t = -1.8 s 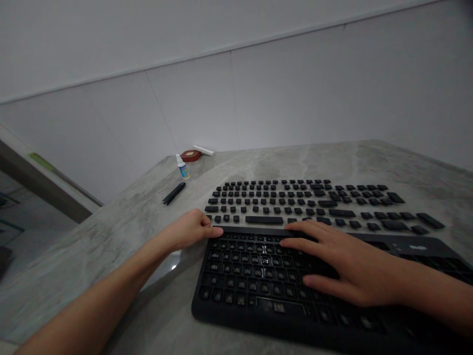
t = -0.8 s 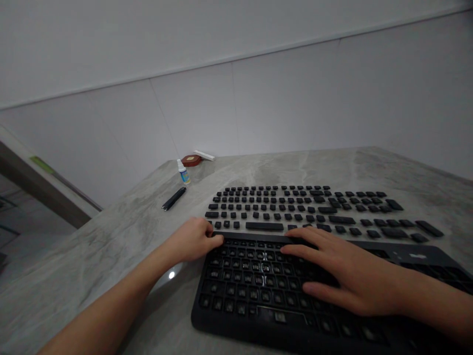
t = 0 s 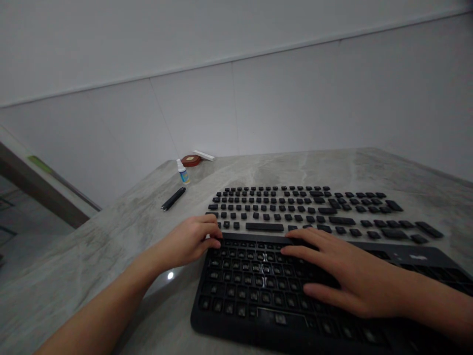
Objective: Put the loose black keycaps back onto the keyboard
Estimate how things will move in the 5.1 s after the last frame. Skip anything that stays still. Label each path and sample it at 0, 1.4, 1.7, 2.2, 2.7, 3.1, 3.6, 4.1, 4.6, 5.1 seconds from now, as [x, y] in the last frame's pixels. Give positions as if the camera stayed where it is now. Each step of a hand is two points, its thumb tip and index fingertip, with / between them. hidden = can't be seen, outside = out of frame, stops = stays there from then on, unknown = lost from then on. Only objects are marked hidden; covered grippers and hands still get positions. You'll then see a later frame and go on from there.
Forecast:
left hand: [220, 239]/[221, 244] [215, 246]/[222, 245] [218, 246]/[221, 246] [213, 233]/[218, 234] [231, 243]/[235, 242] [228, 246]/[233, 241] [226, 245]/[232, 237] [225, 244]/[225, 249] [228, 242]/[222, 250] [227, 242]/[220, 251]

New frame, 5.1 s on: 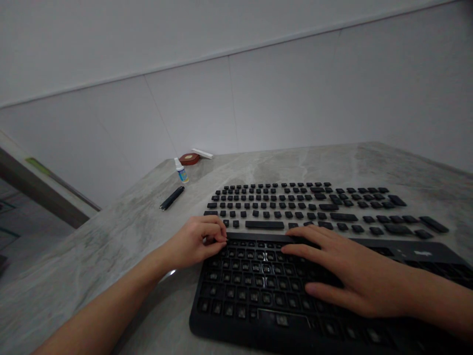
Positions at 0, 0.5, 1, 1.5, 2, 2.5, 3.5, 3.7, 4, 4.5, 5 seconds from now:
left hand: [226, 241]/[219, 250] [224, 241]/[219, 249] [225, 241]/[221, 250] [225, 242]/[220, 252] [219, 238]/[223, 244] [211, 248]/[232, 247] [232, 258]/[251, 242] [250, 314]/[281, 263] [254, 308]/[275, 314] [205, 194]/[200, 215] [221, 177]/[219, 177]
right hand: [311, 287]/[283, 253] [309, 286]/[282, 252] [310, 286]/[283, 252] [310, 288]/[283, 254] [311, 292]/[283, 253] [311, 291]/[283, 253] [311, 293]/[284, 254] [310, 291]/[283, 253] [309, 263]/[285, 254] [316, 260]/[296, 262] [321, 262]/[303, 274]

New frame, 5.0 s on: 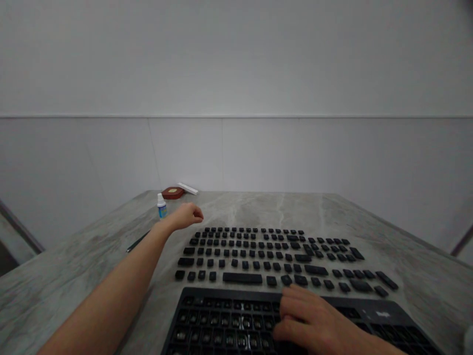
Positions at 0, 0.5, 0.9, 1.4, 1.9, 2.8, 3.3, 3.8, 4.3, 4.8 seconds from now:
small black keycap: [214, 229] [214, 229] [214, 229] [214, 229] [214, 229] [210, 226] [210, 215] [215, 298] stops
left hand: [204, 217]/[202, 216] [209, 224]/[207, 222] [211, 225]/[209, 224] [212, 225]/[210, 223] [211, 222]/[209, 220] [210, 223]/[208, 221] [216, 214]/[213, 214] [211, 297]/[211, 310] [215, 290]/[215, 301] [210, 300]/[221, 301]
right hand: [296, 327]/[279, 344] [300, 333]/[279, 343] [300, 339]/[278, 346] [300, 336]/[279, 347] [302, 338]/[278, 349] [302, 338]/[277, 348] [302, 337]/[280, 349] [296, 330]/[283, 345] [295, 329]/[281, 346] [295, 326]/[282, 344]

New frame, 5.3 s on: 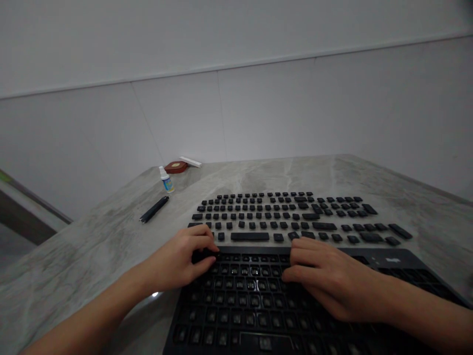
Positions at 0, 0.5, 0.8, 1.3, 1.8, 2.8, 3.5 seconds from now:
left hand: [214, 257]/[220, 257] [216, 257]/[226, 258] [218, 258]/[226, 262] [208, 257]/[230, 253] [197, 260]/[230, 255] [201, 257]/[222, 264] [203, 258]/[219, 268]

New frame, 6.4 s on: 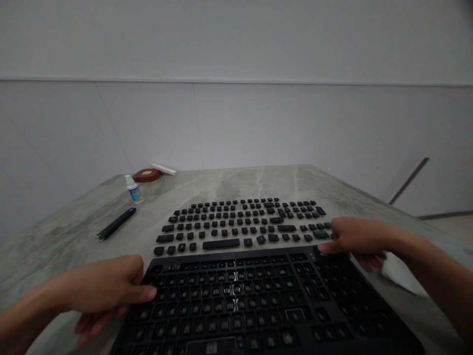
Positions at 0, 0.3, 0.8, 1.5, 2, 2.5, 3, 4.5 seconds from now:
small black keycap: [194, 205] [194, 205] [194, 205] [192, 204] [188, 261] [186, 263] [186, 264] [184, 267]
left hand: [157, 292]/[110, 311] [175, 218]/[168, 224] [193, 199]/[191, 197] [197, 201]/[194, 199] [186, 263]/[190, 268] [183, 268]/[180, 276] [184, 266]/[181, 274] [181, 270]/[180, 278]
right hand: [317, 244]/[357, 260] [272, 246]/[287, 257] [259, 282]/[272, 295] stops

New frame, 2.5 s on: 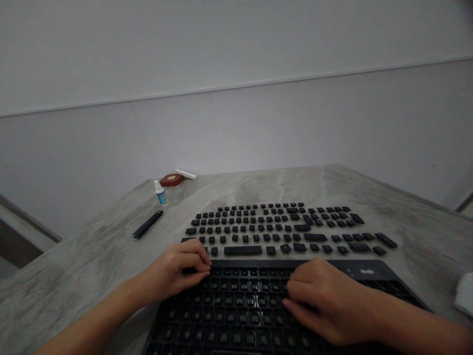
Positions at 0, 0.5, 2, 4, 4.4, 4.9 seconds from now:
left hand: [207, 273]/[204, 281] [207, 271]/[205, 279] [205, 275]/[204, 283] [207, 175]/[206, 171] [223, 206]/[222, 203] [223, 206]/[221, 204]

